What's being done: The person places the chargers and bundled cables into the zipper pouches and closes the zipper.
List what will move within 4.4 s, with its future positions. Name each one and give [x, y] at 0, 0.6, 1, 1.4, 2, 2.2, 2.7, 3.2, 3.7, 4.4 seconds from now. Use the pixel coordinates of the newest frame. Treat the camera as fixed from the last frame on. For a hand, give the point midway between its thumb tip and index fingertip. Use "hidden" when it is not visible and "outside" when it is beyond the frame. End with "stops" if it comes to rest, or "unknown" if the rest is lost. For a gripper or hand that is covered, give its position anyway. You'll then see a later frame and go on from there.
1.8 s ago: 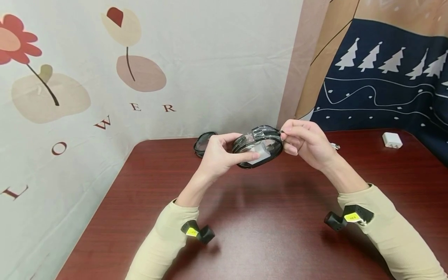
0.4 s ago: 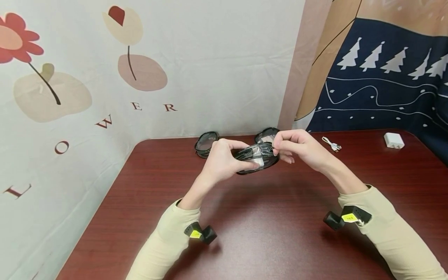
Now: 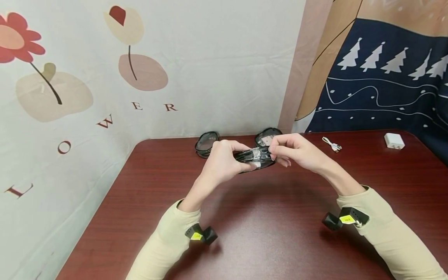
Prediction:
clear zipper pouch with black trim: [255, 159] [255, 153] [254, 148] [253, 143] [253, 141] [253, 139] [252, 140] [249, 136] [244, 132] [239, 134]
left hand: [249, 160] [249, 155] [249, 148] [246, 144] [241, 138] [240, 137] [236, 137] [229, 135] [224, 133] [221, 137]
right hand: [267, 155] [268, 146] [268, 137] [265, 137] [263, 135] [264, 134] [261, 133] [258, 130] [253, 132] [246, 134]

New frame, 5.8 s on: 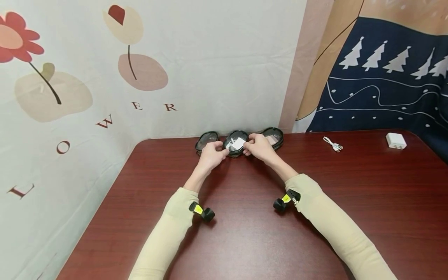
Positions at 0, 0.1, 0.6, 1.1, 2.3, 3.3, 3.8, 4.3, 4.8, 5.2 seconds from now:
left hand: [220, 147] [220, 147] [219, 145] [216, 142] [208, 140] [203, 139] [201, 140] [199, 140] stops
right hand: [241, 140] [241, 141] [242, 139] [256, 128] [280, 120] [305, 120] [320, 132] [328, 143] [330, 148] [329, 149]

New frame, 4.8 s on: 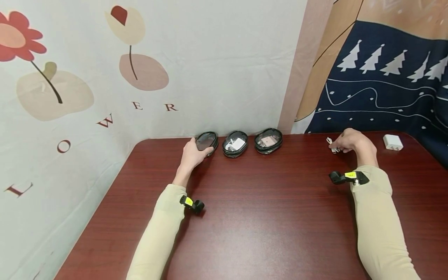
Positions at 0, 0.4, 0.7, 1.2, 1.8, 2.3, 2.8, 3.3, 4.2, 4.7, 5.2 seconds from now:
clear zipper pouch with black trim: [206, 143] [207, 143] [206, 143] [206, 142] [209, 138] [212, 136] [217, 136] [224, 136] [232, 137] [237, 138] [241, 138]
bundled white cable: [333, 145] [331, 145] [330, 145] [330, 140] [327, 130] [317, 124] [309, 121] [300, 118] [278, 124] [271, 127] [265, 129]
left hand: [197, 142] [197, 143] [198, 144] [197, 140] [202, 140] [205, 137] [211, 136] [217, 137] [226, 137] [230, 138] [235, 139]
right hand: [328, 149] [327, 150] [326, 150] [327, 145] [323, 134] [311, 126] [305, 123] [295, 120] [273, 126] [264, 129] [259, 130]

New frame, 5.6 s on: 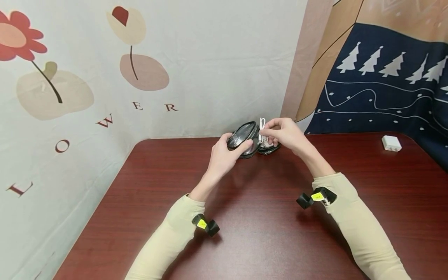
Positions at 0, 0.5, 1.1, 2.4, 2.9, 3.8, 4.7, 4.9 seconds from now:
bundled white cable: [262, 131] [259, 134] [257, 145] stops
right hand: [256, 133] [254, 135] [252, 140] [252, 140] [253, 140] [255, 137] [273, 128] [279, 124]

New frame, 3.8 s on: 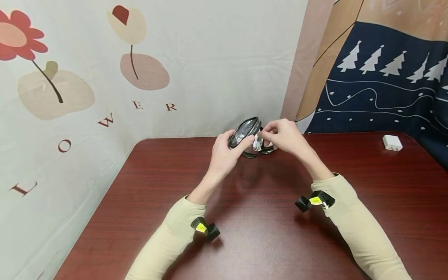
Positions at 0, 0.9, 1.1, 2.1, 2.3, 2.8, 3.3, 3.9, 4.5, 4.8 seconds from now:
right hand: [255, 136] [273, 127] [279, 123] [306, 113] [314, 111] [335, 110] [357, 112] [388, 120] [392, 130] [388, 138]

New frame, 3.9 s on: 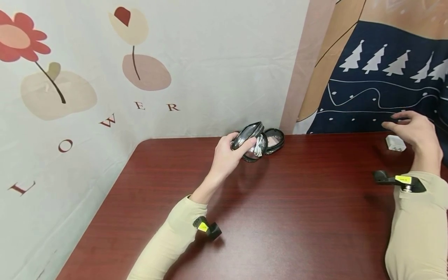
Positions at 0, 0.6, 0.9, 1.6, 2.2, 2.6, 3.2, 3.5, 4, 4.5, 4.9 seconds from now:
white cube charger: [395, 143] [395, 143] [394, 140] [394, 142] [391, 138] [391, 133] [387, 122] [386, 119] [377, 110] [362, 106] [348, 105]
right hand: [391, 120] [395, 130] [391, 138] [394, 143] [392, 140] [389, 132] [389, 123] [387, 118] [377, 109] [359, 106] [344, 106]

